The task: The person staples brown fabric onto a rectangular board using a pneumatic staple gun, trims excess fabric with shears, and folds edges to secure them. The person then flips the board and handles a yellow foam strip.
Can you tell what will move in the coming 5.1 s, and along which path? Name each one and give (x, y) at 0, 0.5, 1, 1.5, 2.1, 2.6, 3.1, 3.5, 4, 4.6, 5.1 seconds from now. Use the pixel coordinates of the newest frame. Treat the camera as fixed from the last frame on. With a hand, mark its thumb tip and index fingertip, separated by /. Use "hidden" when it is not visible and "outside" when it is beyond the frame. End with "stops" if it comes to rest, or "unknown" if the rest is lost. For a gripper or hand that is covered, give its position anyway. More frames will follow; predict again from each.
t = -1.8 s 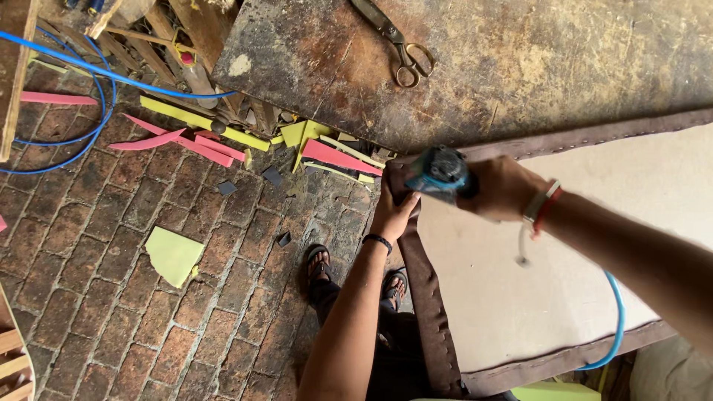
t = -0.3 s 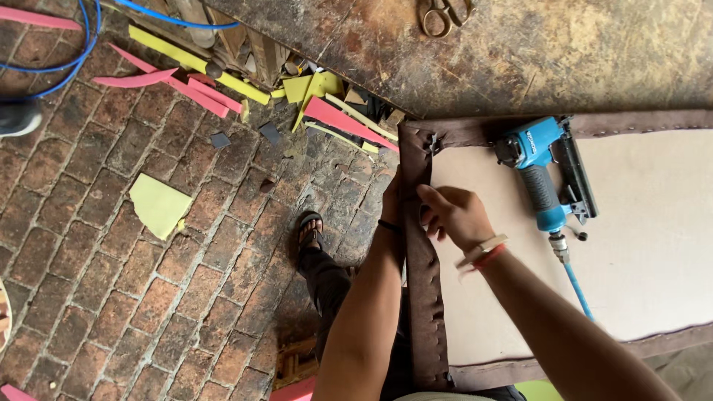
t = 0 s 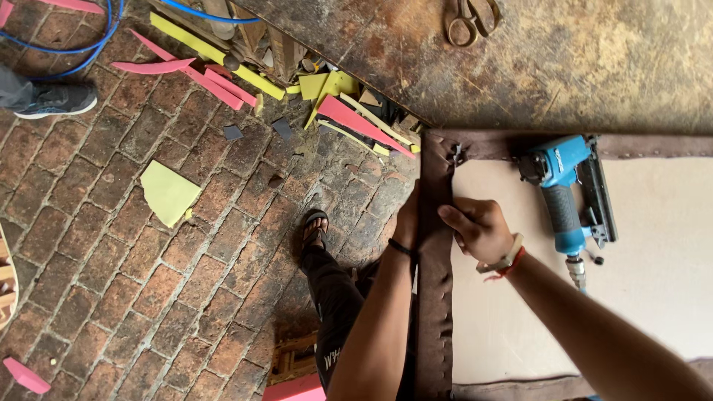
blue pneumatic staple gun: (566, 185) (566, 163) (503, 168) (485, 169) (498, 164) (563, 192) (563, 192) (554, 170) (491, 181) (474, 181) (476, 205)
long board covered in brown fabric: (568, 265) (592, 261) (613, 272) (603, 270) (605, 272) (588, 266) (594, 262) (600, 265) (629, 280) (609, 277) (619, 284)
left hand: (419, 180)/(444, 178) (450, 192)/(417, 155) (453, 187)/(418, 151) (459, 188)/(421, 146) (462, 193)/(419, 151) (417, 182)/(449, 180) (422, 197)/(427, 183) (447, 201)/(414, 164) (448, 195)/(424, 151) (456, 197)/(427, 150) (467, 231)/(412, 176)
right hand: (445, 208)/(457, 232) (528, 210)/(569, 179) (499, 192)/(519, 191) (490, 193)/(503, 184) (492, 191)/(503, 174) (459, 218)/(461, 219) (449, 208)/(456, 225) (527, 206)/(573, 168) (489, 204)/(501, 190) (481, 201)/(498, 194) (490, 225)/(501, 216)

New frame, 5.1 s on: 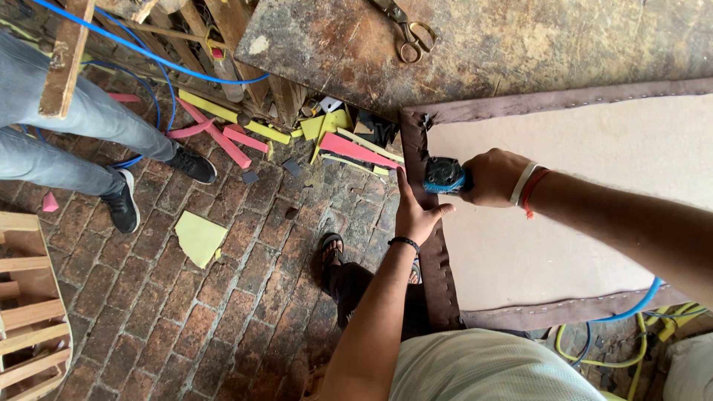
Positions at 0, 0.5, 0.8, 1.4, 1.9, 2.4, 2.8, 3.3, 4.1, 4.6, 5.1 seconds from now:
blue pneumatic staple gun: (448, 176) (448, 199) (489, 189) (549, 223) (517, 150) (545, 91) (540, 89) (547, 84) (541, 69) (558, 98) (553, 128)
long board covered in brown fabric: (568, 207) (569, 208) (577, 204) outside stops
left hand: (453, 207)/(398, 170) (449, 239)/(404, 198) (444, 254)/(435, 235) (400, 134)/(399, 113) (374, 146)/(377, 140) (385, 150)/(375, 143) (368, 142)/(340, 137) (360, 89)/(330, 50) (378, 174)/(347, 156) (364, 182)/(347, 164) (421, 207)/(417, 152)
right hand: (464, 191)/(474, 185) (463, 211)/(472, 206) (486, 212)/(499, 201) (533, 245)/(543, 235) (512, 175)/(520, 148) (534, 120)/(537, 88) (523, 124)/(531, 87) (521, 124)/(537, 82) (520, 103)/(534, 66) (532, 129)/(554, 89) (533, 160)/(550, 124)

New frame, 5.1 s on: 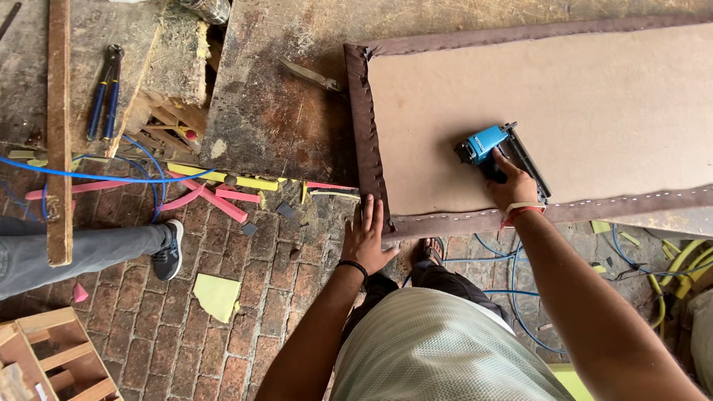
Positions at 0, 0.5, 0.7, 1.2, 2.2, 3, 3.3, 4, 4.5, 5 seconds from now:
blue pneumatic staple gun: (498, 154) (495, 159) (490, 162) (474, 152) (397, 54) (456, 112) (466, 134) (456, 121) (421, 94) (395, 141)
brass-handled shears: (316, 78) (316, 78) (316, 78) (316, 78) (316, 78) (316, 78) (311, 74) (259, 52) (242, 54) (242, 54)
left hand: (394, 247)/(378, 200) (399, 242)/(380, 199) (406, 223)/(381, 190) (405, 181)/(373, 147) (390, 152)/(373, 97) (383, 142)/(379, 106) (348, 112)/(348, 105) (269, 84)/(259, 77) (292, 141)/(280, 124) (310, 218)/(302, 205)
right hand: (488, 183)/(496, 147) (485, 186)/(494, 150) (482, 192)/(488, 157) (471, 186)/(475, 149) (389, 68)/(397, 73) (442, 118)/(448, 130) (454, 140)/(455, 144) (445, 126)/(445, 129) (407, 109)/(415, 115) (390, 158)/(391, 161)

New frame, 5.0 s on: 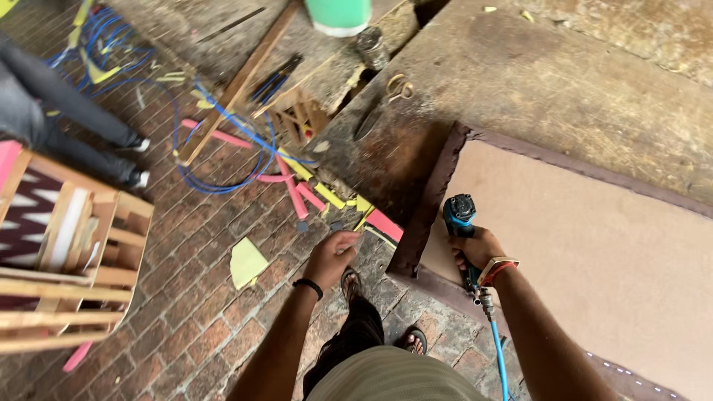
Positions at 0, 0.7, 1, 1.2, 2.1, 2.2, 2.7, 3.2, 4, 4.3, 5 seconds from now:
blue pneumatic staple gun: (462, 229) (331, 295) (343, 322) (388, 344) outside outside outside outside outside stops
long board covered in brown fabric: (579, 273) (579, 273) (579, 273) (579, 273) (579, 273) (579, 273) (579, 273) (579, 273) (579, 273) (579, 273) outside
left hand: (356, 249)/(356, 235) (272, 304)/(277, 282) (104, 262)/(147, 226) (291, 262)/(310, 245) outside outside outside outside outside outside outside
right hand: (450, 241)/(451, 244) (335, 313)/(350, 292) (346, 339)/(363, 324) (385, 362)/(399, 350) outside outside outside outside outside outside outside

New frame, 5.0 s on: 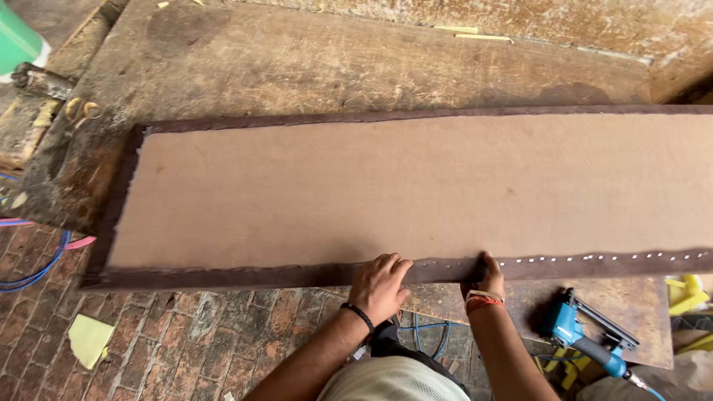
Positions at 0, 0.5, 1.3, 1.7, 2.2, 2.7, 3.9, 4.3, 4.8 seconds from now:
long board covered in brown fabric: (429, 195) (442, 112) (392, 114) (383, 109) (362, 99) (400, 97) (403, 133) (402, 132) (422, 125)
left hand: (408, 290)/(406, 259) (425, 136)/(418, 80) (307, 44)/outside (462, 54)/outside outside outside (370, 156)/(369, 138) (274, 147)/(257, 135) (322, 194)/(316, 174)
right hand: (489, 252)/(481, 254) (550, 112)/(596, 97) (493, 91)/(537, 37) (503, 34)/(539, 22) (509, 21)/(540, 30) outside (355, 182)/(346, 171) (461, 205)/(478, 187) (389, 225)/(388, 220)

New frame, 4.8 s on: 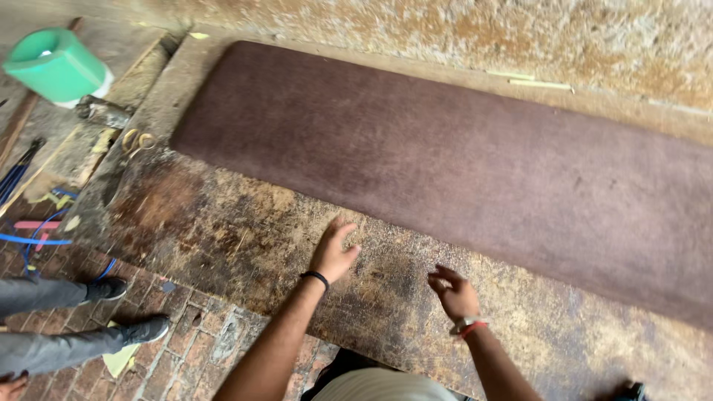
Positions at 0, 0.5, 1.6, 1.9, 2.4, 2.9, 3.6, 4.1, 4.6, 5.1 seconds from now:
blue pneumatic staple gun: (633, 393) (633, 393) (633, 393) (633, 393) (633, 393) (633, 393) outside (566, 365) (324, 354) outside
left hand: (361, 244)/(357, 221) (231, 171)/(267, 145) (294, 337)/(320, 321) (360, 372)/(378, 349) (437, 395)/(434, 374) (432, 392)/(435, 374) outside/(445, 399) outside/(394, 389) outside/(286, 381) outside
right hand: (428, 279)/(427, 272) (416, 301)/(415, 293) (357, 354)/(350, 339) (394, 392)/(375, 361) outside/(447, 383) (474, 398)/(448, 369) outside (540, 380)/(586, 375) (324, 383)/(332, 371) outside

